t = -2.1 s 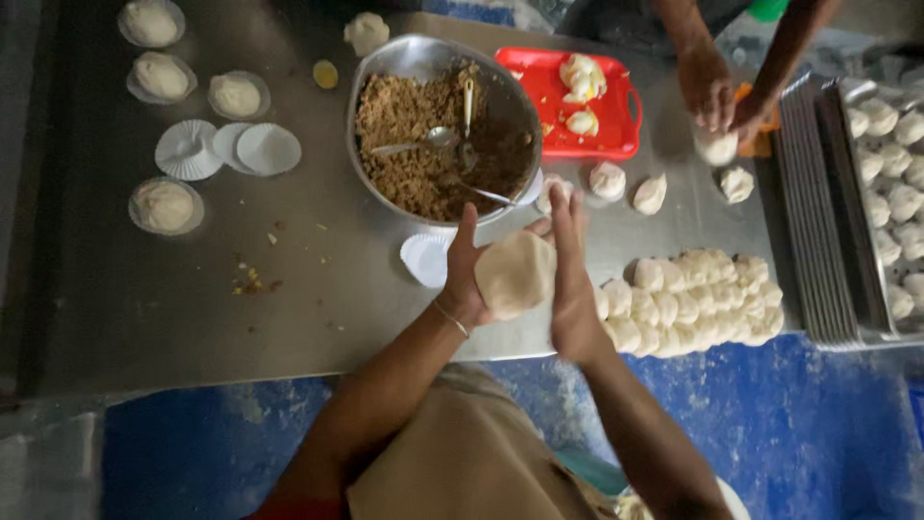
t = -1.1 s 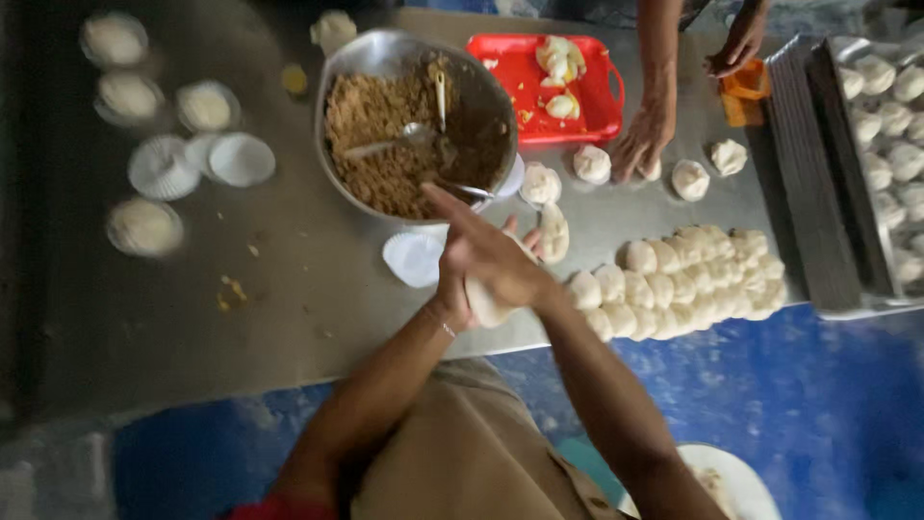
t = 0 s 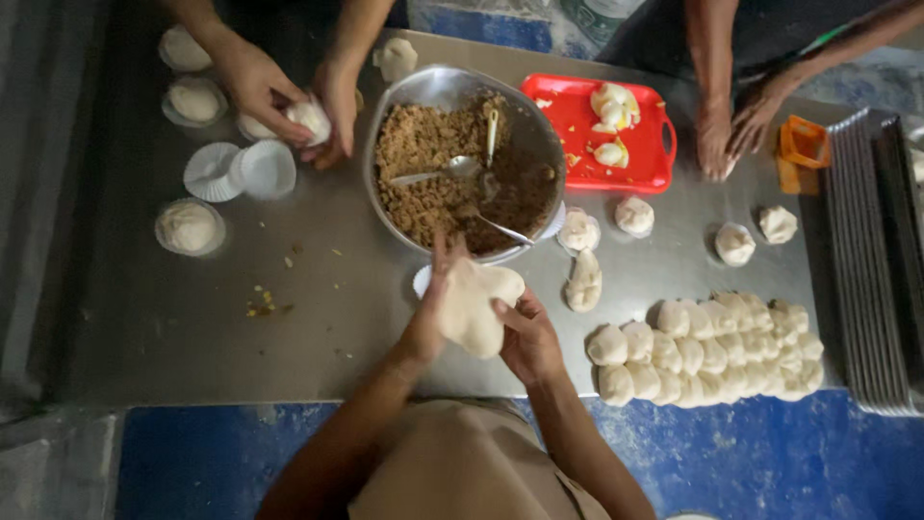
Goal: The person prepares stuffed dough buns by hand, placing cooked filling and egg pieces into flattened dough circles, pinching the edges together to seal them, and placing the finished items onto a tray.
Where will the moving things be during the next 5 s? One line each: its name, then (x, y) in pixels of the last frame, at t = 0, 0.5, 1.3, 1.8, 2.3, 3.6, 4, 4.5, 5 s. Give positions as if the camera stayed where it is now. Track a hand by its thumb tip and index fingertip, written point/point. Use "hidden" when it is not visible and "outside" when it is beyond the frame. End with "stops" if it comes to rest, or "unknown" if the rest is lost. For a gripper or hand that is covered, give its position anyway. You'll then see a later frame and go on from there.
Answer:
white dough wrapper / bun: (478, 306) (389, 265) (389, 232) (395, 228) (402, 234) (415, 212) (372, 238) (329, 282) (396, 302)
thin metal spoon: (498, 227) (484, 213) hidden hidden (475, 206) (455, 218) (477, 210) (500, 202) (502, 202)
left hand: (429, 278)/(472, 247) (385, 269)/(384, 257) (380, 234)/(385, 217) (385, 237)/(391, 217) (365, 220)/(395, 214) (362, 200)/(408, 189) (360, 235)/(365, 219) (290, 283)/(317, 265) (364, 297)/(380, 286)
right hand: (496, 302)/(488, 277) (494, 223)/(494, 210) (485, 211)/(478, 205) (472, 219)/(461, 216) (490, 210)/(490, 206) (480, 241)/(462, 215) (480, 213)/(464, 195) (538, 213)/(536, 208) (636, 153)/(636, 148)

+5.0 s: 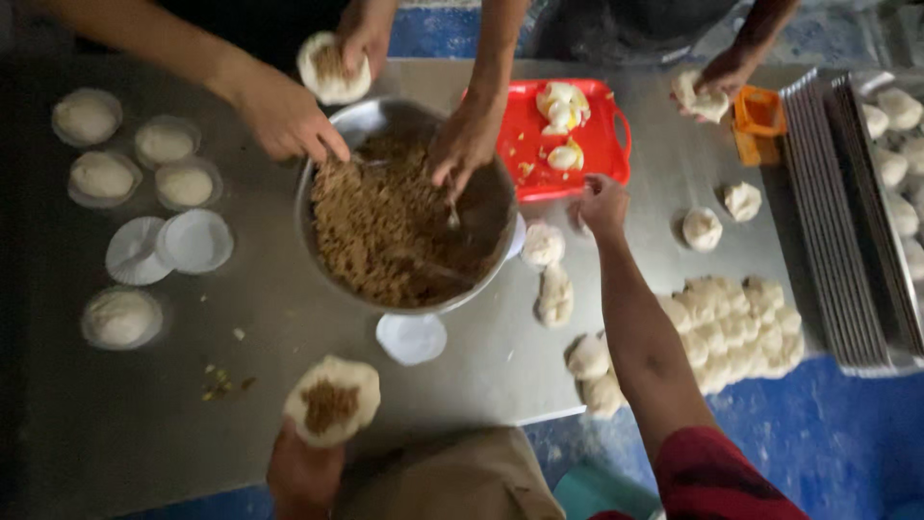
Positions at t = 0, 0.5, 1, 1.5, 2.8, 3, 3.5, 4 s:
white dough wrapper / bun: (332, 402) (374, 415) (449, 343) (481, 339) (448, 361) (448, 372) (447, 373) (428, 376)
boiled egg wedge: (575, 153) (567, 170) (596, 170) (489, 330) (443, 377) (443, 383) (429, 388) (411, 384)
left hand: (292, 408)/(314, 383) (349, 395)/(364, 376) (420, 349)/(432, 330) (462, 327)/(478, 307) (445, 373)/(445, 335) (447, 379)/(449, 343) (444, 386)/(442, 340) (429, 389)/(427, 348)
right hand: (585, 183)/(586, 175) (565, 167)/(568, 164) (592, 181)/(598, 174) (504, 342)/(490, 313) (495, 380)/(491, 344) (490, 384)/(490, 362) (485, 383)/(486, 347) (466, 382)/(463, 356)

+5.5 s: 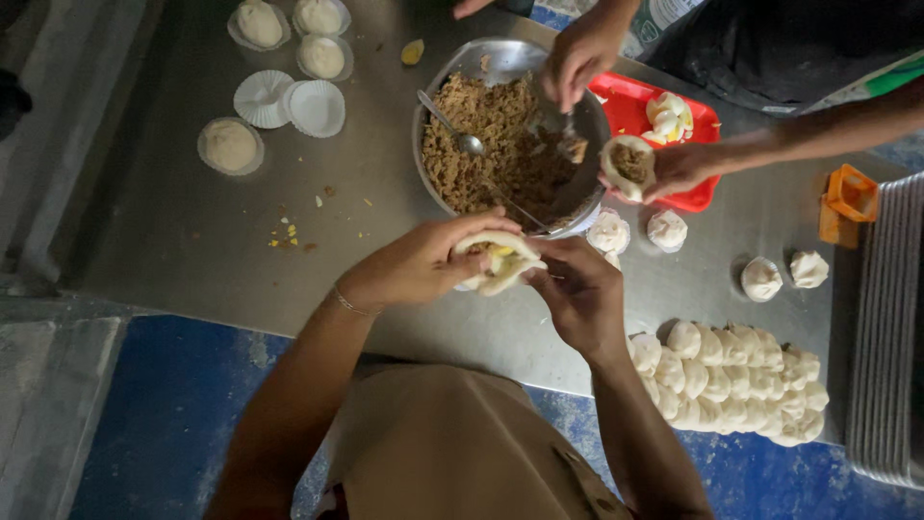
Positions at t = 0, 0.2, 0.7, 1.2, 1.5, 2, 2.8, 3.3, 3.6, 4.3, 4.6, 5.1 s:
white dough wrapper / bun: (497, 260) (499, 256) (500, 253) (503, 251) (504, 250) (507, 239) (510, 238) (515, 239) (513, 236) (509, 244) stops
left hand: (495, 268)/(520, 230) (499, 261)/(511, 216) (499, 253)/(500, 215) (508, 248)/(512, 216) (508, 249)/(522, 222) (484, 205)/(524, 207) (484, 181)/(519, 200) (489, 177)/(532, 211) (500, 169)/(525, 201) (490, 165)/(529, 212) (489, 212)/(526, 217) (486, 186)/(531, 212)

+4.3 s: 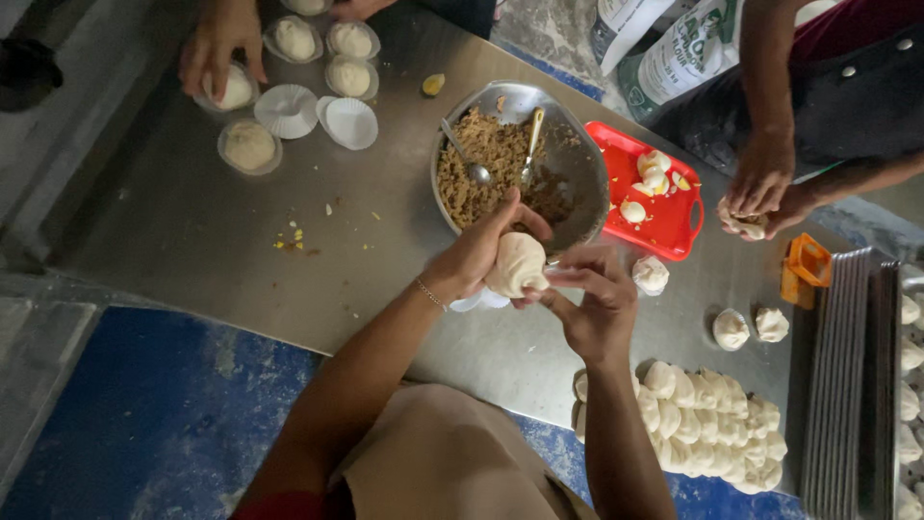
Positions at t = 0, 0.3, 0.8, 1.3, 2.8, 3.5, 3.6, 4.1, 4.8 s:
white dough wrapper / bun: (517, 266) (518, 272) (516, 267) (511, 270) (486, 294) (536, 309) (542, 307) (512, 286) (523, 304)
white paper liner: (465, 302) (465, 302) (465, 302) (465, 302) (465, 302) (465, 302) (465, 302) (465, 302) (483, 291)
white paper liner: (495, 299) (495, 299) (495, 299) (495, 299) (495, 299) (495, 299) (495, 299) (495, 299) (516, 311)
left hand: (507, 191)/(537, 239) (504, 233)/(536, 243) (503, 210)/(540, 239) (500, 192)/(536, 236) (537, 225)/(560, 269) (419, 221)/(446, 234) (378, 229)/(411, 244) (412, 290)/(417, 298) (468, 300)/(468, 282)
right hand: (530, 293)/(547, 276) (532, 296)/(549, 277) (526, 291)/(545, 271) (533, 294)/(544, 274) (505, 312)/(512, 289) (558, 318)/(554, 297) (561, 317)/(558, 299) (498, 304)/(524, 282) (504, 309)/(526, 289)

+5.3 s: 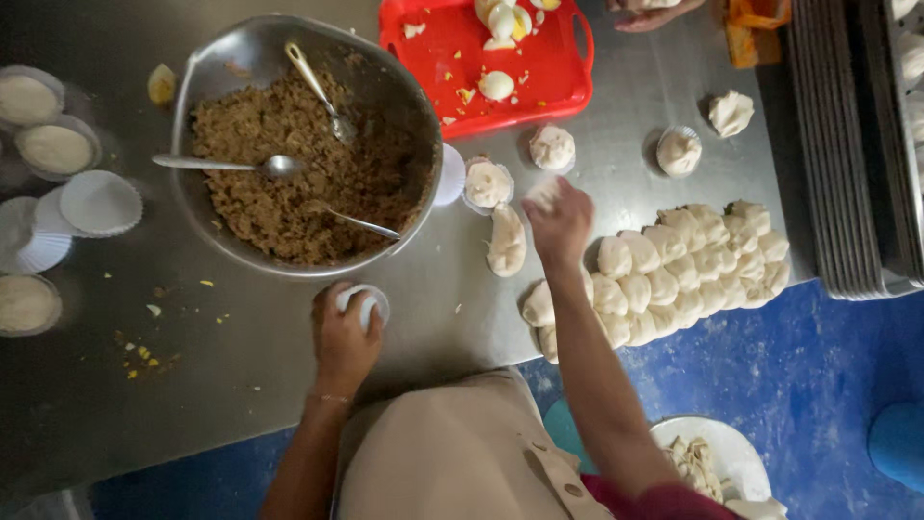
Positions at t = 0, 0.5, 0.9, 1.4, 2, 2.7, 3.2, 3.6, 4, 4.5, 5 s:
white dough piece: (505, 240) (504, 232) (513, 259) (507, 289) (453, 289) (430, 306) (464, 295) (388, 327) (455, 328) (407, 353) (386, 302)
white paper liner: (364, 306) (345, 314) stops
left hand: (381, 308)/(371, 289) (498, 262)/(495, 217) (503, 280)/(498, 254) (510, 285)/(493, 262) (451, 276)/(471, 262) (347, 237)/(464, 270) (315, 292)/(424, 254) (305, 269)/(428, 287) (263, 324)/(364, 234) (300, 286)/(396, 233) (261, 271)/(391, 262)
right hand: (518, 203)/(556, 178) (507, 250)/(517, 241) (516, 271)/(529, 259) (507, 287)/(508, 261) (485, 292)/(496, 259) (404, 379)/(409, 254) (334, 387)/(354, 246) (370, 370)/(366, 247) (317, 395)/(323, 259) (290, 319)/(299, 200) (476, 308)/(441, 209)

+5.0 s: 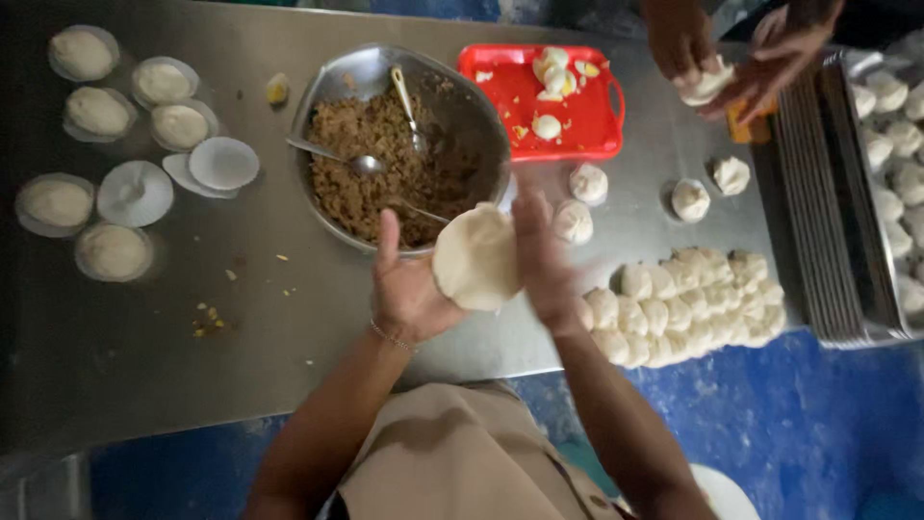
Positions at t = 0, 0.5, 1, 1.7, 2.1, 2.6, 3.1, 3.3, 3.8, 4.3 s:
white dough piece: (478, 257) (489, 294) (423, 259) (338, 267) (356, 260) (357, 260) (362, 258) (369, 260) (349, 259) (372, 235)
thin metal spoon: (423, 212) (423, 212) hidden hidden (415, 202) (418, 211) (429, 220) (434, 223) (434, 215) (400, 211)
left hand: (379, 220)/(488, 221) (490, 319)/(506, 266) (384, 260)/(400, 225) (319, 259)/(327, 246) (356, 265)/(355, 243) (366, 271)/(359, 246) (369, 272)/(364, 245) (373, 272)/(369, 245) (341, 263)/(347, 244) (307, 229)/(362, 208)
right hand: (584, 235)/(550, 167) (505, 289)/(484, 259) (443, 261)/(430, 239) (457, 196)/(452, 197) (439, 207)/(422, 197) (445, 211)/(430, 199) (461, 223)/(453, 220) (455, 228)/(440, 221) (460, 217)/(454, 215) (439, 227)/(421, 211)

